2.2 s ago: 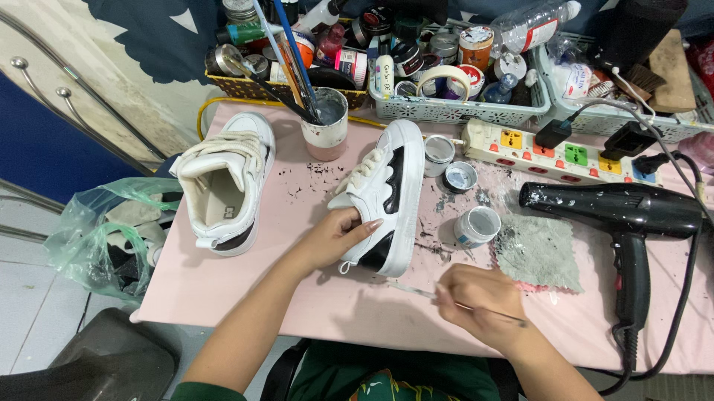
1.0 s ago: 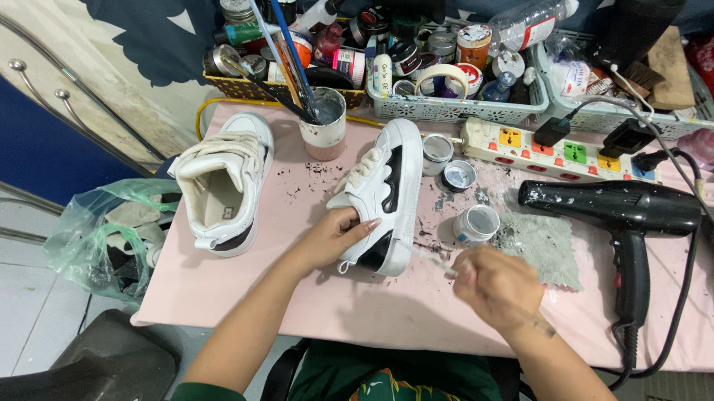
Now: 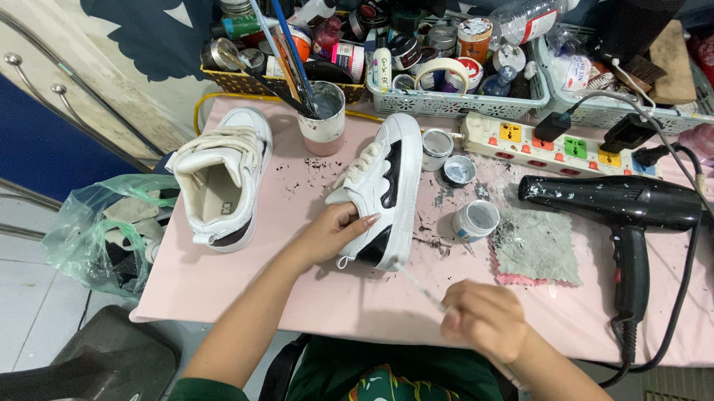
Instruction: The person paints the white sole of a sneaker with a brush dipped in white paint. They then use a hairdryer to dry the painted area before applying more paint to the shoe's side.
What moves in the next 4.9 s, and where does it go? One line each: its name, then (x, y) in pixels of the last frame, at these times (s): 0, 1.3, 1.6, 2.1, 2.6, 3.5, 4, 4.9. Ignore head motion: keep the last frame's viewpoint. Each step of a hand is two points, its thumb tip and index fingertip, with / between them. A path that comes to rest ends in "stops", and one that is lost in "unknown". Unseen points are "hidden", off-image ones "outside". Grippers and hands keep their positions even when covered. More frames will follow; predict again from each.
thin clear-handled paintbrush: (457, 322) (492, 276) (473, 283) (480, 276) (460, 320) (493, 255) (495, 259) (482, 229)
right hand: (452, 291)/(464, 311) (476, 254)/(494, 274) (455, 267)/(476, 282) (465, 252)/(486, 272) (460, 295)/(476, 316) (474, 231)/(483, 256) (479, 241)/(492, 259) (470, 205)/(480, 228)

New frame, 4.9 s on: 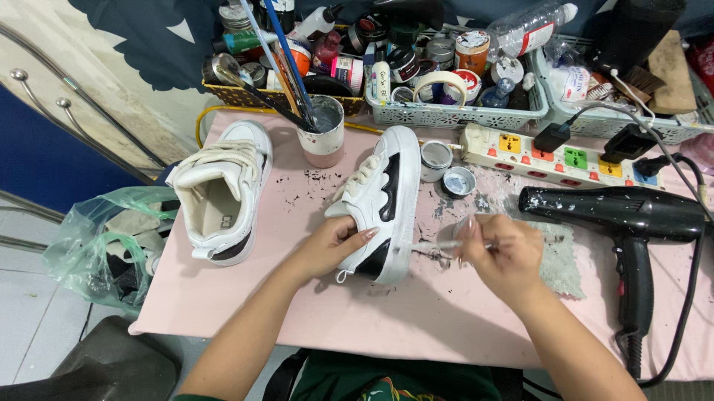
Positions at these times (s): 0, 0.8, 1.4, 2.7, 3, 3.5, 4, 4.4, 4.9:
thin clear-handled paintbrush: (480, 244) (491, 258) (475, 269) (478, 285) (495, 250) (511, 238) (483, 211) (498, 184) (495, 192)
right hand: (468, 220)/(478, 243) (478, 237)/(493, 258) (473, 249)/(484, 269) (477, 255)/(481, 277) (486, 234)/(502, 245) (510, 219)/(518, 237) (473, 202)/(489, 218) (483, 169)/(491, 185) (481, 171)/(495, 187)

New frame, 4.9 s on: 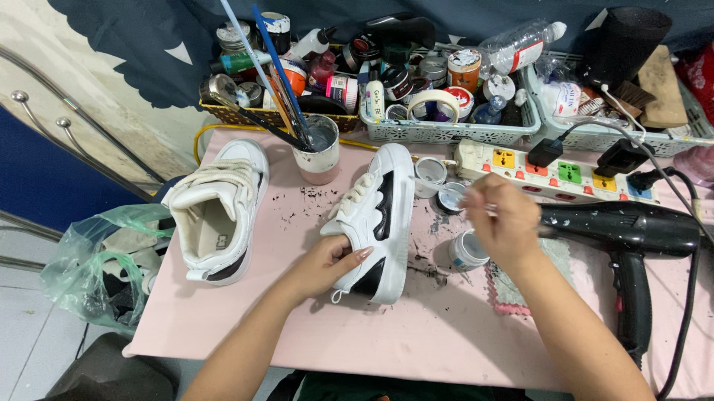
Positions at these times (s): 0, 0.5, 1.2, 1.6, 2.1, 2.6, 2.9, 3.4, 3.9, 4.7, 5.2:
white and black sneaker: (375, 223) (375, 222) (373, 221) (374, 221) (371, 221) (373, 222) (374, 226) (384, 235) (393, 241) (386, 237) (385, 240)
thin clear-handled paintbrush: (485, 212) (482, 219) (475, 208) (473, 227) (477, 289) (462, 352) (466, 327) (547, 266) (537, 297) (520, 348) (482, 281)
left hand: (366, 254)/(368, 257) (367, 256)/(371, 254) (367, 253)/(368, 257) (365, 254)/(368, 256) (363, 253)/(368, 254) (363, 254)/(366, 257) (366, 255)/(369, 260) (377, 257)/(383, 235) (390, 277)/(397, 261) (379, 277)/(385, 264) (379, 278)/(381, 257)
right hand: (471, 191)/(486, 206) (457, 194)/(473, 208) (460, 198)/(472, 207) (469, 212)/(476, 220) (463, 263)/(475, 278) (443, 326)/(465, 342) (462, 318)/(475, 332) (543, 247)/(538, 254) (462, 243)/(467, 244) (484, 313)/(487, 327) (459, 260)/(464, 264)

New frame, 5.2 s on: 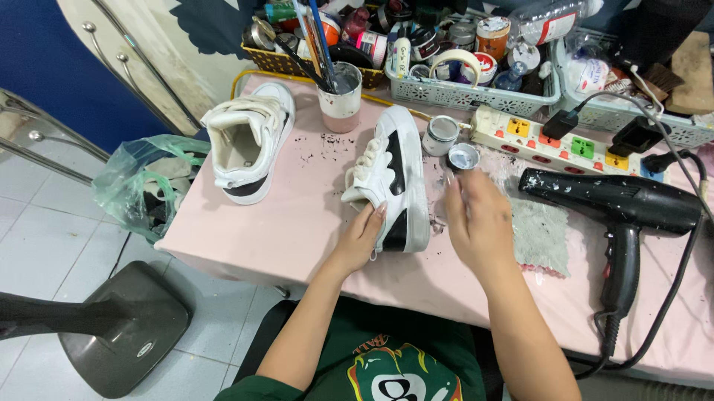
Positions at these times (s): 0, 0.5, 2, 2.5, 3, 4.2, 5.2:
thin clear-handled paintbrush: (469, 203) hidden (468, 286) (496, 217) (481, 256) (523, 252) (507, 236)
black hair dryer: (623, 204) (623, 204) (623, 204) (623, 204) (623, 204) (623, 204) (620, 145)
right hand: (451, 182)/(455, 188) (460, 164)/(467, 181) (468, 264)/(463, 267) (489, 192)/(487, 195) (479, 235)/(477, 238) (527, 273)/(519, 253) (592, 216)/(623, 186)

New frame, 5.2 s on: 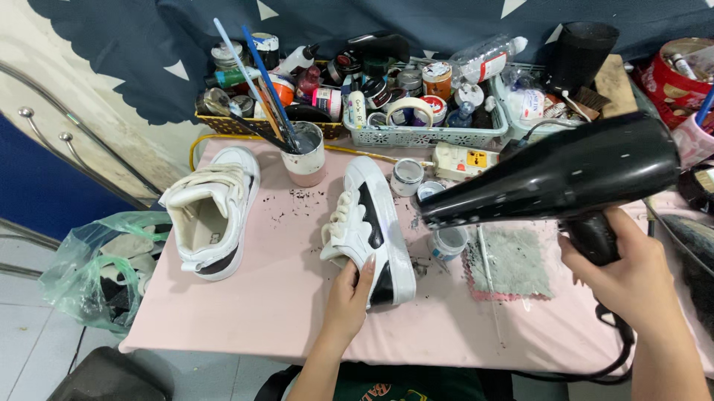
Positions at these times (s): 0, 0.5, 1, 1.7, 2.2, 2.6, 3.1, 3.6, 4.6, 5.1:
black hair dryer: (569, 178) (505, 155) (526, 165) (538, 254) (543, 275) (530, 266) (550, 250) (540, 230) (526, 229) (533, 233)
right hand: (560, 247)/(580, 214) (519, 222)/(538, 192) (543, 236)/(553, 196) (567, 305)/(583, 279) (573, 313)/(582, 292) (565, 312)/(575, 280) (553, 280)/(568, 250) (538, 263)/(557, 233) (528, 262)/(548, 232) (543, 273)/(556, 249)

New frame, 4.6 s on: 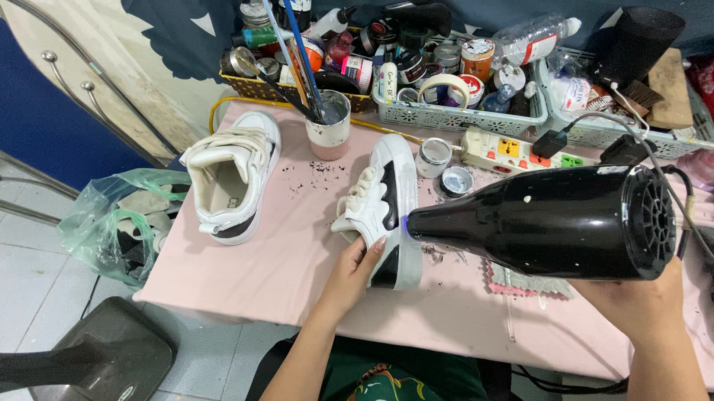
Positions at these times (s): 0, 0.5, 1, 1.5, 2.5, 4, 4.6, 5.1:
black hair dryer: (558, 223) (562, 228) (566, 224) (574, 216) (563, 204) (603, 216) (590, 236) (580, 260)
left hand: (381, 244)/(390, 239) (380, 245)/(389, 235) (380, 245)/(388, 244) (379, 243)/(387, 238) (382, 242)/(388, 239) (366, 233)/(360, 232) stops
right hand: (555, 257)/(583, 228) (568, 271)/(586, 247) (565, 266)/(587, 241) (568, 255)/(596, 232) (566, 261)/(585, 240) (587, 264)/(609, 257) (567, 285)/(596, 264) (563, 292)/(590, 266)

